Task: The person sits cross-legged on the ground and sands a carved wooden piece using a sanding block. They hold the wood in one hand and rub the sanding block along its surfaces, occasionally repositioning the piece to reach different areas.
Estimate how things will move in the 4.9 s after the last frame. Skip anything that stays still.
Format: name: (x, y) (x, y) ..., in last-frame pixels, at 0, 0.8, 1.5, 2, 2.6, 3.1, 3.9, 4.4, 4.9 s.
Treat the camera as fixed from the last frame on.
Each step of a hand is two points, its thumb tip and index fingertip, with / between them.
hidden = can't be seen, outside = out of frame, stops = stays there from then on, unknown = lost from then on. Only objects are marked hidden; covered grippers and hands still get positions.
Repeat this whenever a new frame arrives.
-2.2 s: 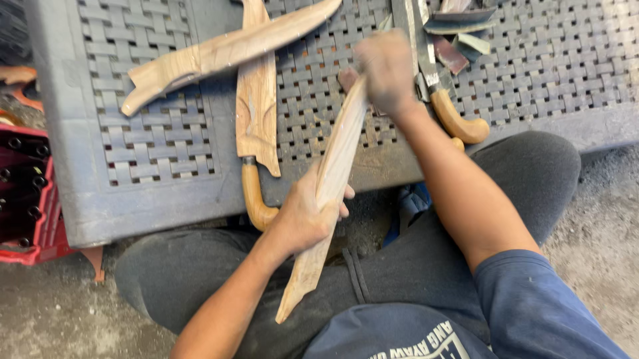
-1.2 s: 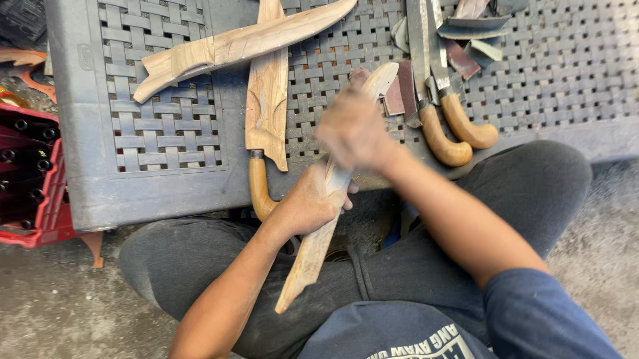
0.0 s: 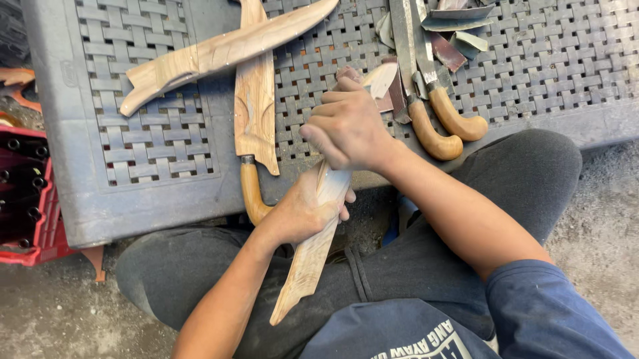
carved wooden sheath with a rounded tip: (329, 189) (319, 170) (328, 154) (330, 173) (333, 169) (294, 101) (226, 44) (204, 52) (204, 52)
carved wooden sheath with a hooked tip: (255, 85) (255, 85) (255, 85) (255, 85) (255, 85) (255, 85) (255, 85) (255, 85) (265, 98)
large knife with a curved wooden handle: (248, 165) (248, 165) (248, 165) (248, 165) (248, 165) (248, 165) (248, 165) (248, 165) (257, 193)
folded gray-brown sandpaper pad: hidden hidden (405, 101) (387, 112) (365, 124) (434, 102) (410, 143) (412, 162) (405, 168)
left hand: (339, 199)/(351, 184) (305, 148)/(328, 146) (325, 182)/(349, 154) (332, 195)/(326, 155) (332, 184)/(318, 125) (286, 133)/(293, 69) (246, 76)/(241, 13) (277, 96)/(251, 59) (284, 135)/(234, 102)
right hand: (328, 116)/(342, 124) (313, 144)/(314, 135) (450, 32)/(413, 76) (317, 121)/(346, 112) (342, 69)/(345, 86) (430, 39)/(446, 71) (386, 112)/(406, 125) (378, 107)/(396, 116) (370, 142)/(387, 138)

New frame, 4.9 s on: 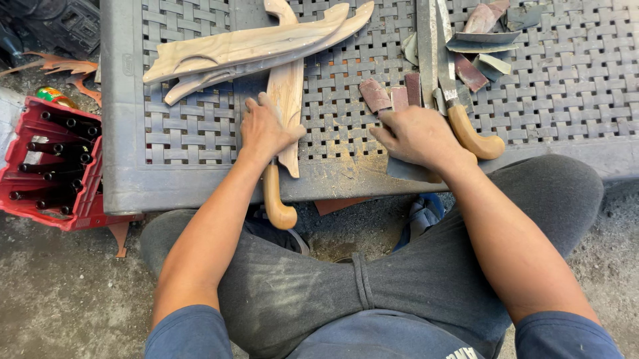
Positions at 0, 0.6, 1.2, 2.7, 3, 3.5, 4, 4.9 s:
carved wooden sheath with a hooked tip: (286, 85) (318, 182) (298, 93) (288, 44) (249, 59) (253, 52) (269, 42) (180, 45)
large knife with a curved wooden handle: (271, 172) (287, 275) (315, 202) (289, 89) (263, 89) (263, 82) (266, 90) (466, 136)
folded gray-brown sandpaper pad: (409, 166) (408, 181) hidden hidden (336, 122) stops
left hand: (302, 133)/(262, 100) (325, 216)/(289, 184) (341, 107)/(283, 74) (282, 2)/(270, 5) (240, 10)/(265, 16) outside/(266, 11) (269, 7)/(252, 14) (193, 21)/(180, 25)
right hand: (379, 139)/(395, 139) (367, 133)/(381, 135) (370, 155)/(362, 139) (298, 123)/(309, 99) (296, 121)/(295, 98) (288, 120)/(296, 102) (295, 114)/(291, 92) (502, 240)/(526, 224)

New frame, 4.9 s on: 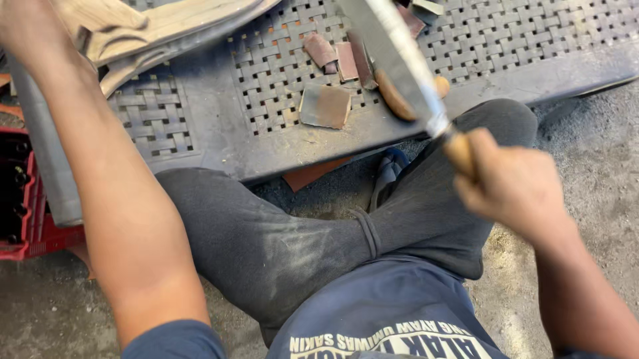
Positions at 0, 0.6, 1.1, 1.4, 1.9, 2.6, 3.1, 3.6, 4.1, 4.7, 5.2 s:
carved wooden sheath with a hooked tip: (95, 22) (242, 46) (247, 58) (257, 59) (254, 58) (269, 80) (273, 89) (277, 85) (280, 77) (272, 90) (270, 88)
large knife with a curved wooden handle: (409, 75) (412, 15) (401, 27) (399, 33) (406, 37) stops
small curled reddish sandpaper: (319, 50) (319, 50) (319, 50) (319, 50) (319, 50) (319, 50) (309, 14) outside (292, 24) (248, 27) (236, 18)
left hand: (106, 0)/(90, 7) (260, 63)/(241, 56) (265, 82)/(247, 80) (273, 82)/(258, 81) (272, 84)/(247, 73) (268, 119)/(248, 102) (257, 117)/(256, 102) (260, 115)/(264, 96) (262, 116)/(276, 96) (261, 112)/(269, 107) (261, 115)/(270, 111)
right hand: (457, 168)/(475, 148) (432, 62)/(443, 51) (411, 65)/(428, 61) (401, 57)/(416, 45) (310, 110)/(308, 80) (331, 60)/(332, 52) (334, 52)/(338, 39) (313, 48)/(298, 20) (301, 64)/(306, 64) (280, 65)/(284, 63) (281, 56)/(290, 61)

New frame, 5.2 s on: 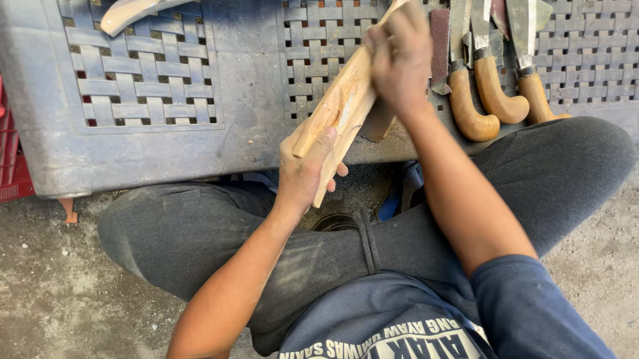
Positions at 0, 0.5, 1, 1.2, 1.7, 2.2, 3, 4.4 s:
small curled reddish sandpaper: (377, 42) (345, 76) (345, 77) (345, 78) (344, 79) hidden hidden hidden
left hand: (331, 130)/(335, 115) (331, 129)/(336, 116) (335, 137)/(339, 123) (334, 138)/(338, 122) (332, 137)/(339, 119) (336, 146)/(340, 125) (336, 151)/(342, 130) (334, 149)/(342, 130)
right hand: (367, 39)/(377, 51) (357, 57)/(369, 66) (381, 25)/(385, 32) (371, 29)/(380, 37) (362, 56)/(372, 63) (376, 42)/(378, 43) (378, 32)/(387, 40) (359, 47)/(369, 55)

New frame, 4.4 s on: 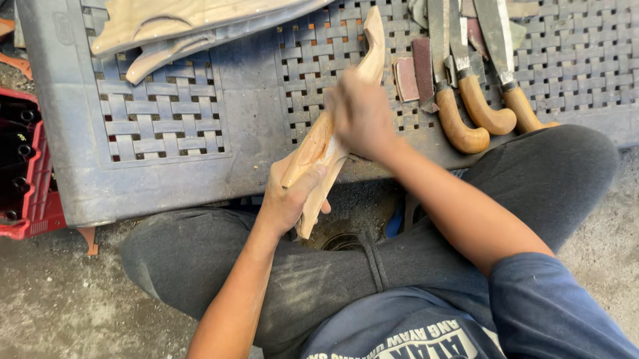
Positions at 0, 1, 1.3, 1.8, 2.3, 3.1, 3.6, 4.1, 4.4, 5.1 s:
right hand: (342, 80)/(352, 86) (344, 81)/(348, 82) (338, 81)/(349, 82) (334, 93)/(345, 98) (342, 78)/(351, 81) (346, 73)/(356, 77) (336, 81)/(348, 84) (339, 75)/(348, 76) (340, 72)/(351, 65) (356, 60)/(367, 64)

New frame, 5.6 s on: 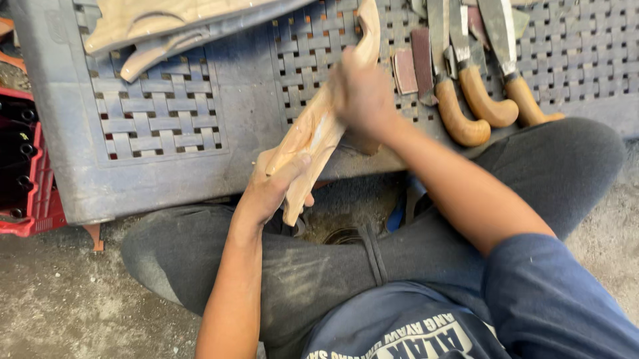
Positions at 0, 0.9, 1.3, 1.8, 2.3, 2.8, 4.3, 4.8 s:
left hand: (310, 162)/(319, 156) (305, 156)/(313, 159) (306, 155)/(316, 157) (312, 153)/(320, 156) (317, 158)/(324, 155) (325, 162)/(329, 158) (328, 162)/(330, 153) (333, 165)/(334, 155)
right hand: (345, 65)/(355, 61) (339, 66)/(351, 70) (341, 62)/(352, 59) (333, 85)/(341, 79) (335, 81)/(344, 79) (337, 82)/(347, 73) (337, 85)/(350, 80) (354, 70)/(364, 68)

